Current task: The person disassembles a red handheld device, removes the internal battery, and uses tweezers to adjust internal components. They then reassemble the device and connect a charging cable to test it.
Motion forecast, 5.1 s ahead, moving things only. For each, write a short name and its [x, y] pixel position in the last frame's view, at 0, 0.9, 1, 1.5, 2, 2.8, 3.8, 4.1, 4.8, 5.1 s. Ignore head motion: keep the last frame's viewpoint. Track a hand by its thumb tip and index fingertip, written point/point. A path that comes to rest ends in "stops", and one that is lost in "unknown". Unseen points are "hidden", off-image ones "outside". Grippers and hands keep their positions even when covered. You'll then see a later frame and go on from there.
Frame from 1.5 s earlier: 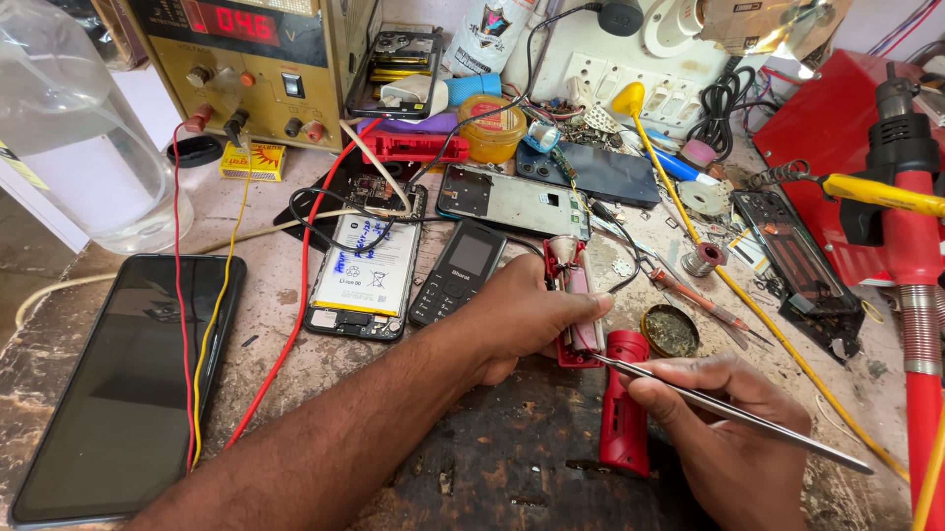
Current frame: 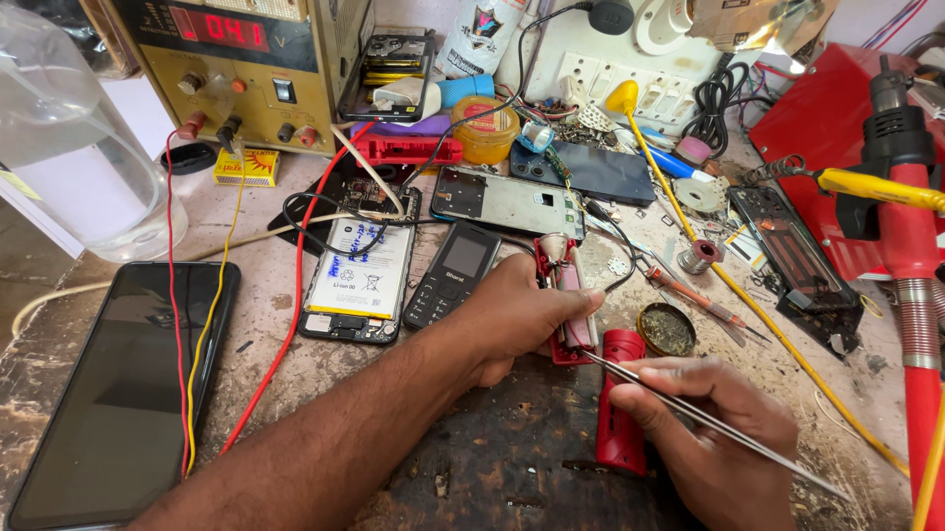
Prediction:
metal tweezers: [713, 423] [715, 421] [725, 419] [725, 420] [723, 412] [724, 416] [786, 403] [799, 301] [752, 342] [752, 342]
red flashlight cover half: [619, 404] [619, 404] [619, 404] [619, 404] [619, 404] [619, 404] [619, 404] [619, 404] [619, 404] [640, 385]
left hand: [599, 299]/[585, 297] [599, 298]/[588, 300] [600, 296]/[589, 297] [599, 295]/[590, 297] [600, 297]/[592, 298] [600, 299]/[590, 296] [603, 297]/[585, 300] [605, 303]/[591, 299] [605, 292]/[579, 271] [588, 256]/[587, 267]
right hand: [629, 399]/[648, 380] [626, 396]/[643, 374] [633, 392]/[654, 374] [637, 395]/[655, 377] [638, 390]/[654, 373] [638, 393]/[654, 375] [716, 366]/[718, 360] [763, 326]/[797, 327] [581, 446]/[648, 390] [619, 432]/[647, 396]

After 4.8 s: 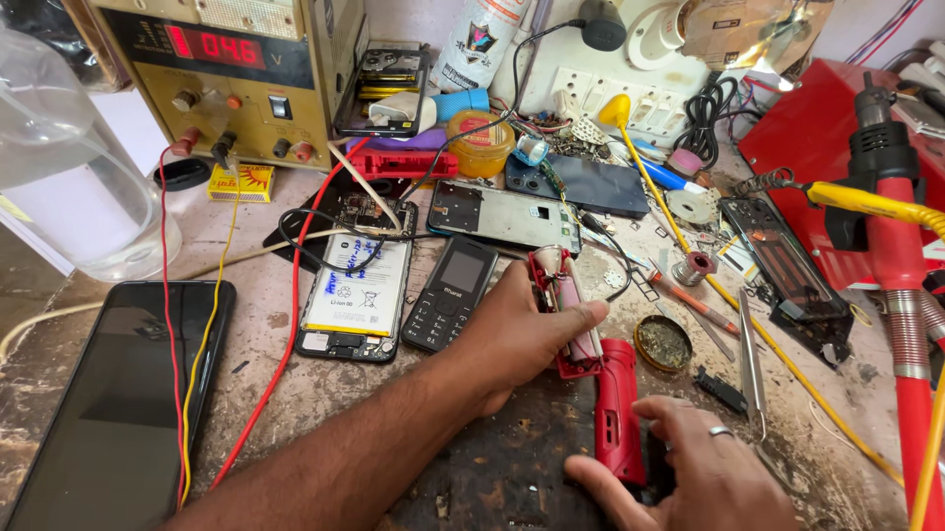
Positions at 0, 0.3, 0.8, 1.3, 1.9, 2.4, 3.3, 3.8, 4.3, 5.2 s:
red flashlight body with battery: [565, 313] [570, 315] [566, 316] [564, 319] [567, 316] [570, 303] [573, 295] [616, 295] [620, 299] [616, 312]
red flashlight cover half: [619, 410] [636, 399] [591, 317] [576, 313] [575, 308] [577, 296] [582, 287] [598, 293] [604, 299] [601, 318]
left hand: [601, 307]/[576, 286] [585, 272]/[583, 282] [548, 237]/[586, 279] [602, 292]/[579, 292] [589, 282]/[580, 288] [584, 275]/[574, 270] [598, 288]/[573, 263] [619, 321]/[605, 239] [627, 330]/[628, 263] [606, 267]/[620, 250]
right hand: [579, 461]/[644, 403] [616, 446]/[643, 409] [585, 361]/[619, 323] [574, 364]/[602, 321] [585, 394]/[615, 328] [583, 373]/[621, 331] [623, 379]/[637, 324] [624, 372]/[631, 342] [643, 368]/[639, 346] [635, 376]/[624, 355]

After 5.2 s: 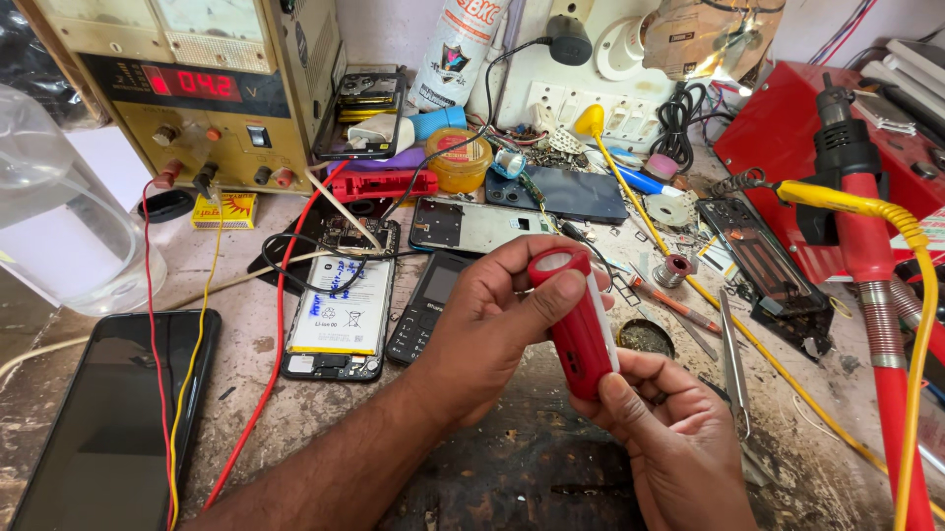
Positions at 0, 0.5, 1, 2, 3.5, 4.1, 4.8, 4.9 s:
red flashlight body with battery: [589, 320] [601, 327] [604, 313] [592, 335] [615, 342] [614, 349] [612, 350] [606, 333]
red flashlight cover half: [571, 327] [584, 334] [582, 316] [576, 344] [597, 347] [595, 359] [593, 357] [590, 342]
left hand: [569, 279]/[586, 260] [588, 299]/[591, 263] [607, 341]/[604, 296] [605, 373]/[622, 318] [590, 320]/[603, 285] [588, 306]/[626, 326] [587, 307]/[608, 314] [585, 303]/[594, 292]
right hand: [615, 381]/[604, 360] [606, 388]/[612, 349] [608, 389]/[640, 355] [632, 408]/[657, 378] [578, 410]/[646, 370] [562, 409]/[645, 345] [566, 403]/[642, 345] [575, 398]/[638, 342]

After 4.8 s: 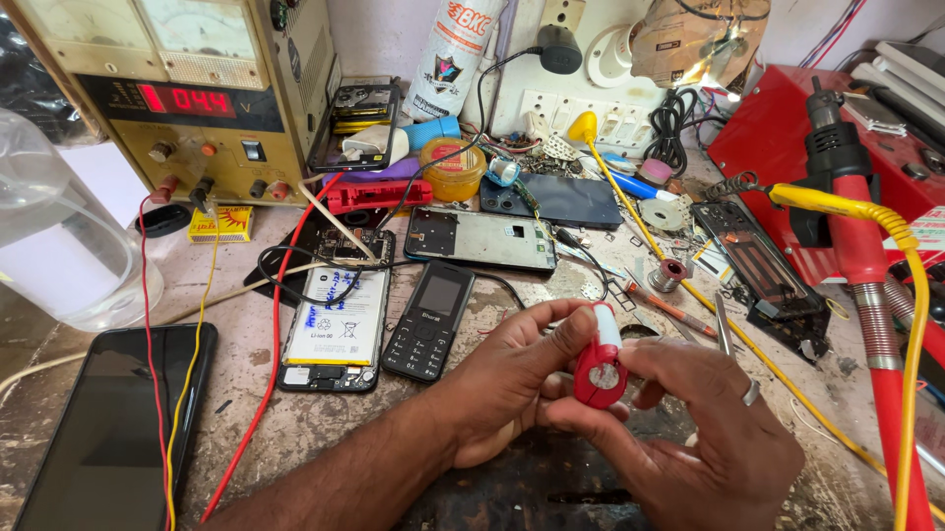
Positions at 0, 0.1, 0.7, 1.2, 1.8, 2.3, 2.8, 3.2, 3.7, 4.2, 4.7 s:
red flashlight body with battery: [604, 354] [598, 337] [568, 297] [604, 348] [619, 364] [637, 372] [663, 395] [671, 405] [674, 360] [660, 353] [649, 370]
red flashlight cover half: [585, 361] [581, 346] [556, 309] [598, 362] [614, 376] [653, 386] [660, 383] [666, 381] [674, 378] [656, 372] [644, 385]
left hand: [578, 311]/[601, 318] [576, 308]/[587, 295] [589, 333]/[520, 239] [607, 389]/[582, 331] [629, 405]/[598, 347] [635, 396]/[644, 350] [637, 403]/[656, 361] [642, 413]/[665, 372] [641, 409]/[642, 309] [629, 381]/[620, 310] [614, 402]/[614, 331]
right hand: [559, 408]/[633, 349] [568, 403]/[629, 346] [629, 365]/[651, 328] [680, 379]/[693, 341] [699, 399]/[708, 366] [654, 394]/[682, 344] [659, 413]/[677, 376] [670, 414]/[687, 384] [774, 385]/[760, 355] [743, 391]/[736, 354] [670, 403]/[701, 353]

